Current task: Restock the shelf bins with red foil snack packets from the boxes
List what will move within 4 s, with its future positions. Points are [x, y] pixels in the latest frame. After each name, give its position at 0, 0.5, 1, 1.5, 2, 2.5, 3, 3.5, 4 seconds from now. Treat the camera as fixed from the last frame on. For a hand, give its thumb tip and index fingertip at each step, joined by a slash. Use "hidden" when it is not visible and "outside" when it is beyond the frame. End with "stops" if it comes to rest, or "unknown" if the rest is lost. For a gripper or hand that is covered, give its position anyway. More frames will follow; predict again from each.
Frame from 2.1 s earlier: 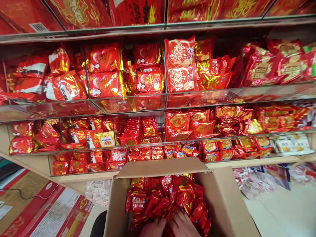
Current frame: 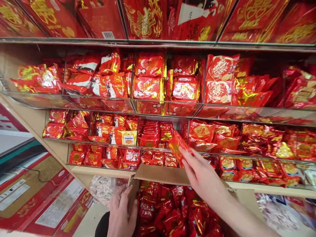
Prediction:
red and gold foil snack packets: [178, 147] [167, 133] [166, 131] [166, 128] [168, 134] stops
red and gold foil snack packets: hidden hidden hidden hidden hidden hidden [195, 217] [196, 220] [187, 225]
left hand: [134, 201]/[133, 188] [134, 205]/[137, 195] unknown
right hand: [185, 162]/[177, 149] [167, 136]/[171, 130] [167, 141]/[166, 132] [167, 132]/[164, 128] [160, 157]/[159, 158] [193, 224]/[186, 216] [202, 206]/[199, 208] [203, 200]/[202, 207] [200, 210]/[196, 213]

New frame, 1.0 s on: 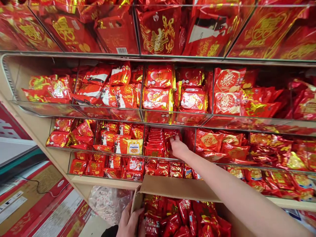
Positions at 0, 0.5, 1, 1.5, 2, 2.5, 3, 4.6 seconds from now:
red and gold foil snack packets: hidden hidden hidden hidden [209, 236] outside outside outside
right hand: [172, 149]/[171, 140] [172, 140]/[169, 136] [170, 168]/[168, 168] outside/[195, 233] [216, 223]/[211, 225] [217, 216]/[216, 225] [214, 228]/[210, 232] outside/[196, 222]

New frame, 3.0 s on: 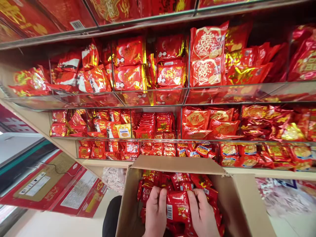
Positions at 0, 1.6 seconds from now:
red and gold foil snack packets: [178, 207] [166, 206]
left hand: [164, 190]/[165, 199] [154, 190]/[160, 188]
right hand: [191, 194]/[188, 197] [178, 207]/[177, 190]

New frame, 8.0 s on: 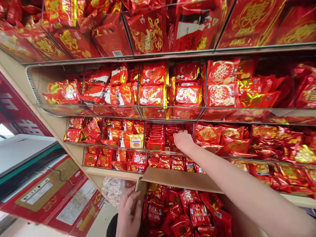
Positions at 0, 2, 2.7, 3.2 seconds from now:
red and gold foil snack packets: hidden [183, 224] [190, 223] [195, 220]
left hand: [138, 200]/[140, 193] [179, 229]/[176, 206] [180, 203]/[180, 206] [180, 198]/[183, 208]
right hand: [178, 137]/[175, 137] [191, 234]/[185, 221] [202, 204]/[196, 211] [208, 197]/[204, 204]

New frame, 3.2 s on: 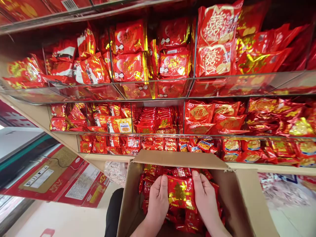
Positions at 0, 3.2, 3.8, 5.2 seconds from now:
red and gold foil snack packets: [181, 193] [165, 125] stops
red and gold foil snack packets: hidden [183, 204] [184, 200] [181, 192]
left hand: [166, 176]/[169, 185] [169, 209]/[170, 191] [182, 186]/[182, 185] [168, 179]/[168, 193]
right hand: [193, 173]/[190, 180] [186, 206]/[184, 202] [185, 185]/[185, 190] [196, 178]/[190, 182]

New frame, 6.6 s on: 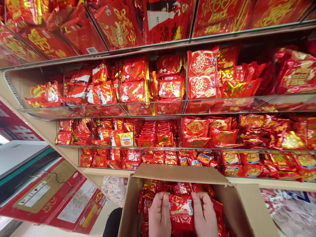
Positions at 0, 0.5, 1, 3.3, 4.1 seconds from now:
red and gold foil snack packets: [181, 209] [186, 202] [174, 200] [170, 224] [180, 217]
left hand: [167, 196]/[170, 199] [175, 192]/[186, 195] [167, 195]/[171, 186] [168, 216]/[171, 224] [167, 204]/[163, 200]
right hand: [194, 195]/[193, 202] [178, 222]/[175, 217] [192, 217]/[190, 211] [170, 231]/[168, 220] [190, 200]/[189, 211]

